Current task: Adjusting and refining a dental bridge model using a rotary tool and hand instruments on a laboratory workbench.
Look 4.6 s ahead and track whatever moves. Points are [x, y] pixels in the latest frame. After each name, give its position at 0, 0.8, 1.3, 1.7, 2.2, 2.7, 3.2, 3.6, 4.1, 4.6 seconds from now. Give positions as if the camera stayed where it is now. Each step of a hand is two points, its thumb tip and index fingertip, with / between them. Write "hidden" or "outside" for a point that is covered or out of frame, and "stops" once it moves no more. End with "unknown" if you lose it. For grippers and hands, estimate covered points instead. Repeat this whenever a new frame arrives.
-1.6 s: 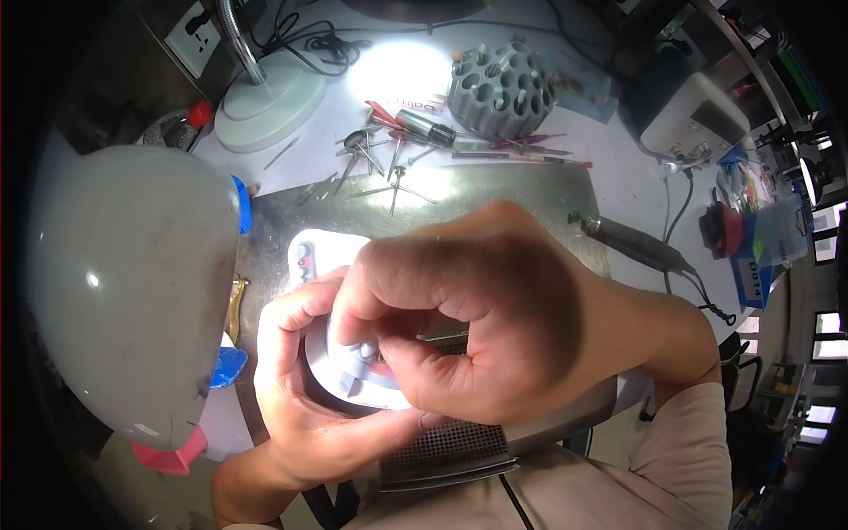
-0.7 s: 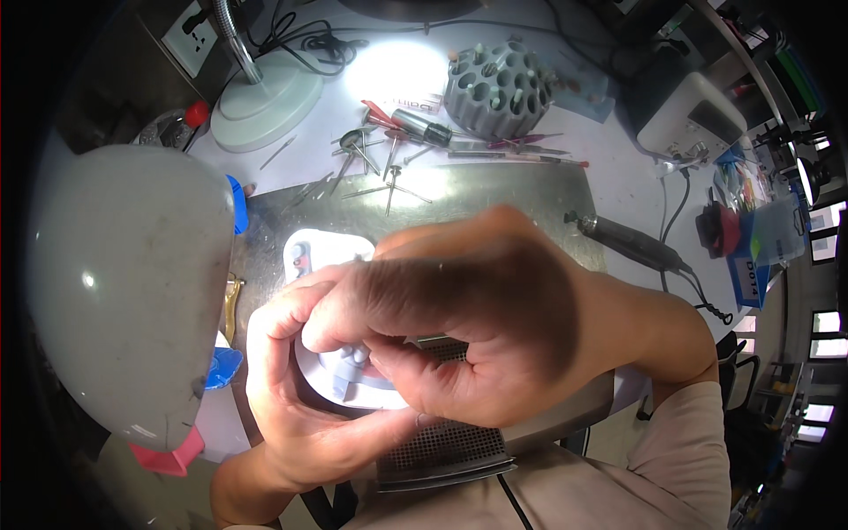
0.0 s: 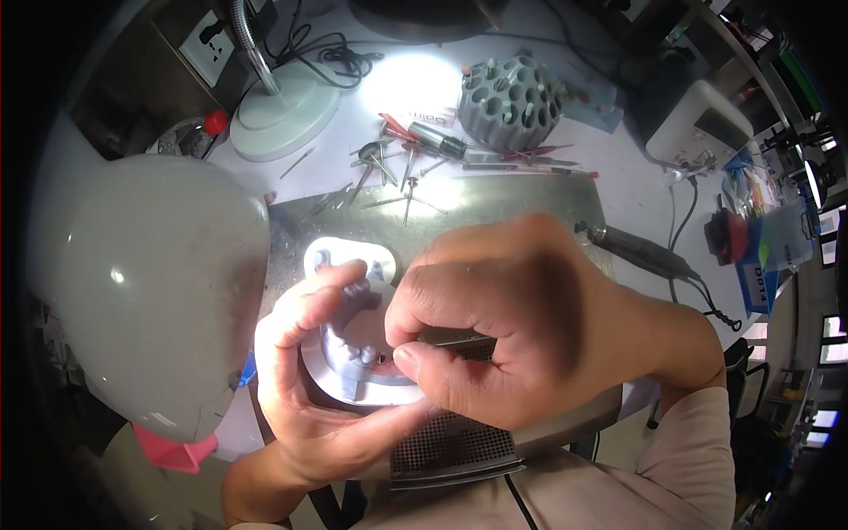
dental model with blue teeth and two implant posts: [360, 355] [360, 353] [366, 365] [366, 370] [362, 367] [359, 372] [331, 376] [341, 388] [345, 414] [351, 413]
left hand: [431, 396]/[330, 288] [423, 436]/[335, 281] [421, 467]/[351, 292] [427, 464]/[342, 295] [429, 461]/[342, 295] [423, 468]/[334, 290] [223, 371]/[347, 274] [270, 330]/[333, 299] [279, 332]/[338, 320] [285, 325]/[350, 323]
right hand: [426, 345]/[424, 338] [405, 363]/[407, 337] [418, 385]/[416, 362] [427, 397]/[430, 385] [422, 387]/[418, 383] [421, 408]/[426, 395] [417, 403]/[406, 352] [397, 371]/[401, 345] [428, 481]/[360, 347] [427, 472]/[368, 354]

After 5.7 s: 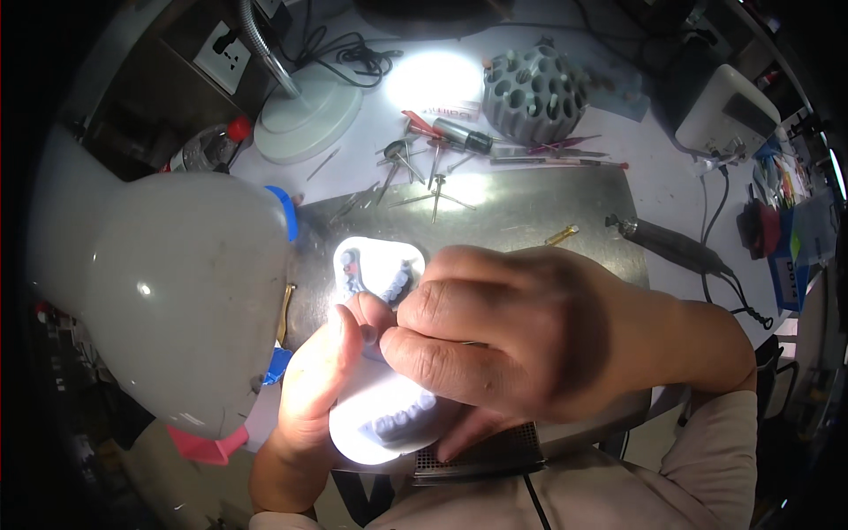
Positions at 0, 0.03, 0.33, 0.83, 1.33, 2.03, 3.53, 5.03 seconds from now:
dental model with blue teeth and two implant posts: [384, 404] [385, 405] [405, 373] [398, 377] [404, 389] [405, 395] [423, 397] [451, 414]
small gold-handled screwdriver: [558, 237] [558, 237] [558, 237] [558, 237] [558, 237] [558, 237] hidden [496, 379]
left hand: [331, 300]/[393, 315] [333, 303]/[395, 313] [327, 309]/[393, 292] [324, 306]/[372, 296] [326, 319]/[378, 301] [347, 323]/[400, 304] [370, 320]/[424, 330] [428, 394]/[453, 364]
right hand: [461, 432]/[407, 351] [465, 427]/[402, 348] [483, 368]/[440, 286] [486, 264]/[492, 255] [464, 258]/[463, 252] [427, 365]/[406, 355] [554, 267]/[543, 246] [474, 397]/[469, 372]

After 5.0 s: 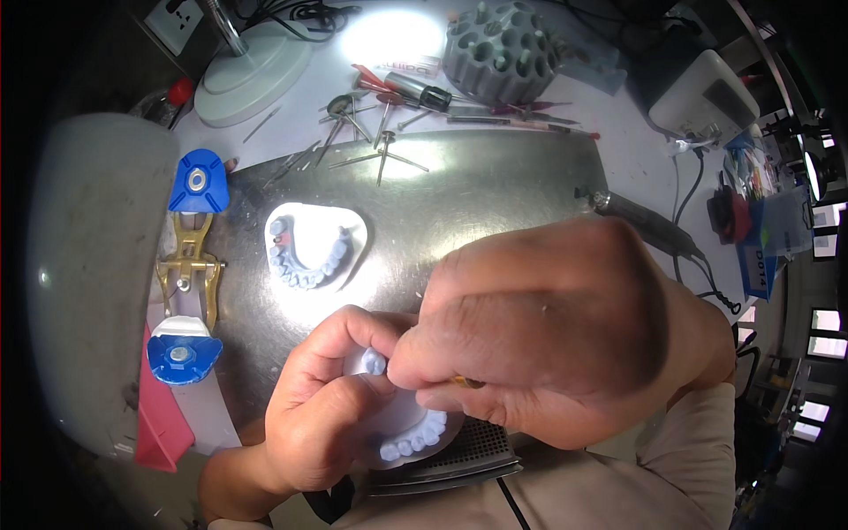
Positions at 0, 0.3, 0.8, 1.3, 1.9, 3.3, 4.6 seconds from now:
dental model with blue teeth and two implant posts: [404, 415] [405, 414] [414, 415] [417, 413] [414, 413] [414, 401] [377, 398]
small gold-handled screwdriver: [460, 380] [451, 377] [443, 353] hidden hidden hidden hidden
left hand: [375, 391]/[403, 354] [378, 389]/[401, 349] [386, 376]/[401, 344] [394, 373]/[406, 344] [393, 373]/[405, 342] [390, 384]/[403, 338] [362, 383]/[368, 304]
right hand: [432, 399]/[422, 369] [429, 398]/[423, 365] [419, 397]/[450, 348] [416, 385]/[448, 340] [430, 366]/[445, 329] [425, 344]/[458, 312] [397, 352]/[446, 321]

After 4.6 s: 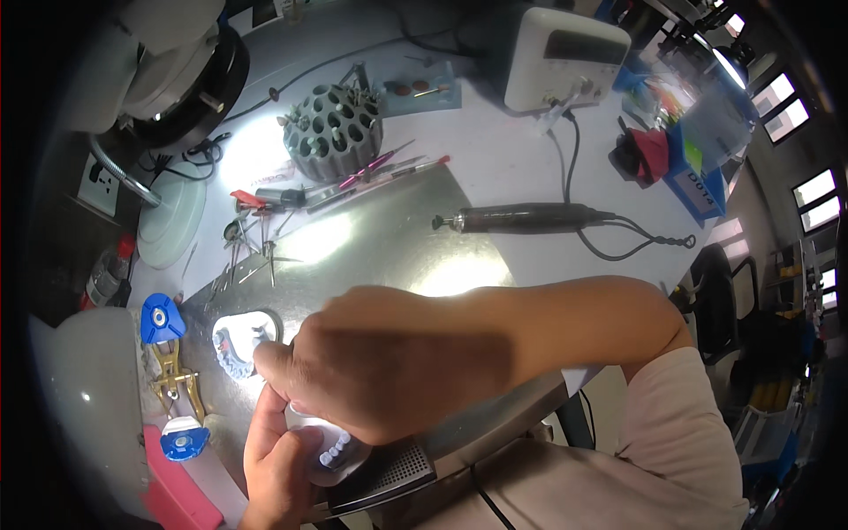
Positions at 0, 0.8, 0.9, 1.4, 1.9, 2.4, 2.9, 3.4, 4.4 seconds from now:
dental model with blue teeth and two implant posts: [329, 444] [341, 432] stops
small gold-handled screwdriver: hidden [339, 366] [338, 376] [330, 384] [337, 365] [334, 373] [328, 381] [330, 378] [323, 382]
left hand: [310, 434]/[302, 373] [319, 433]/[322, 389] [319, 433]/[321, 389] [318, 432]/[321, 386] [319, 429]/[322, 384] [317, 430]/[317, 385] stops
right hand: [293, 404]/[329, 373] [319, 391]/[337, 363] [317, 398]/[338, 369] [310, 399]/[341, 374] [318, 390]/[335, 364] [323, 389]/[329, 362] [314, 399]/[341, 373] stops

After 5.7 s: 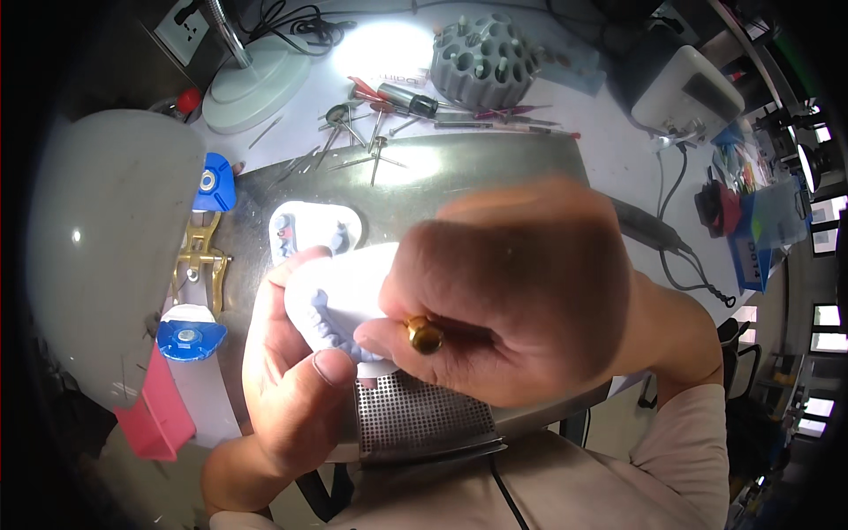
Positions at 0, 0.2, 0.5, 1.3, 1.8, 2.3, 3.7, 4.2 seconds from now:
dental model with blue teeth and two implant posts: [347, 302] [348, 295] [375, 318] [377, 301] [382, 322] [371, 327] [368, 338] [371, 336]
small gold-handled screwdriver: [423, 335] [407, 389] [444, 214] [415, 156] stops
corded rotary handpiece with green grinding tip: [645, 227] [645, 227] [645, 227] [645, 227] [619, 198] [459, 337] stops
left hand: [340, 359]/[319, 244] [350, 344]/[314, 248] [309, 311]/[343, 249] [402, 375]/[351, 234] [395, 381]/[350, 266] [394, 382]/[342, 278] [381, 384]/[348, 284] [382, 385]/[347, 285]
right hand: [387, 311]/[420, 306] [384, 349]/[406, 346] [420, 200]/[421, 189] [443, 373]/[412, 313] [606, 217]/[599, 179] [444, 367]/[502, 317] [456, 352]/[512, 315] [455, 357]/[508, 319]

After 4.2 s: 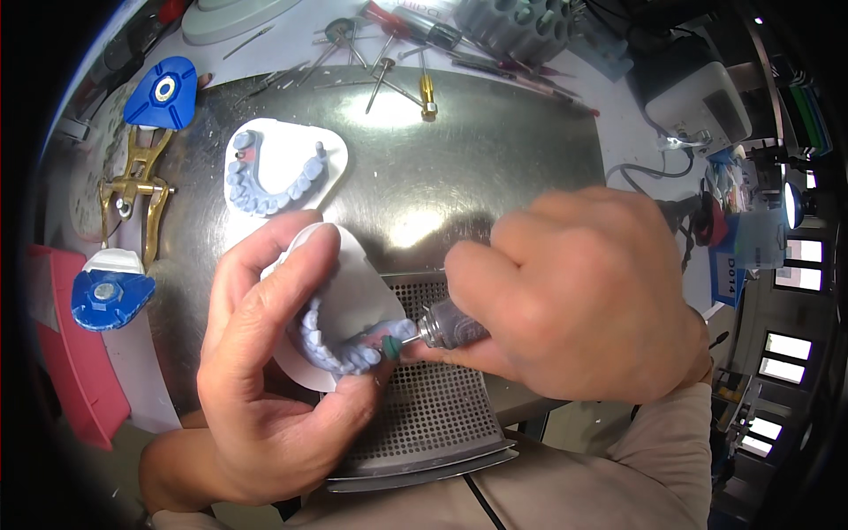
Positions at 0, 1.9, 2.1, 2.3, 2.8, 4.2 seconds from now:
left hand: [353, 371]/[324, 233] [362, 369]/[318, 235] [361, 366]/[314, 231] [363, 367]/[316, 228] [383, 368]/[324, 228] [385, 361]/[329, 228]

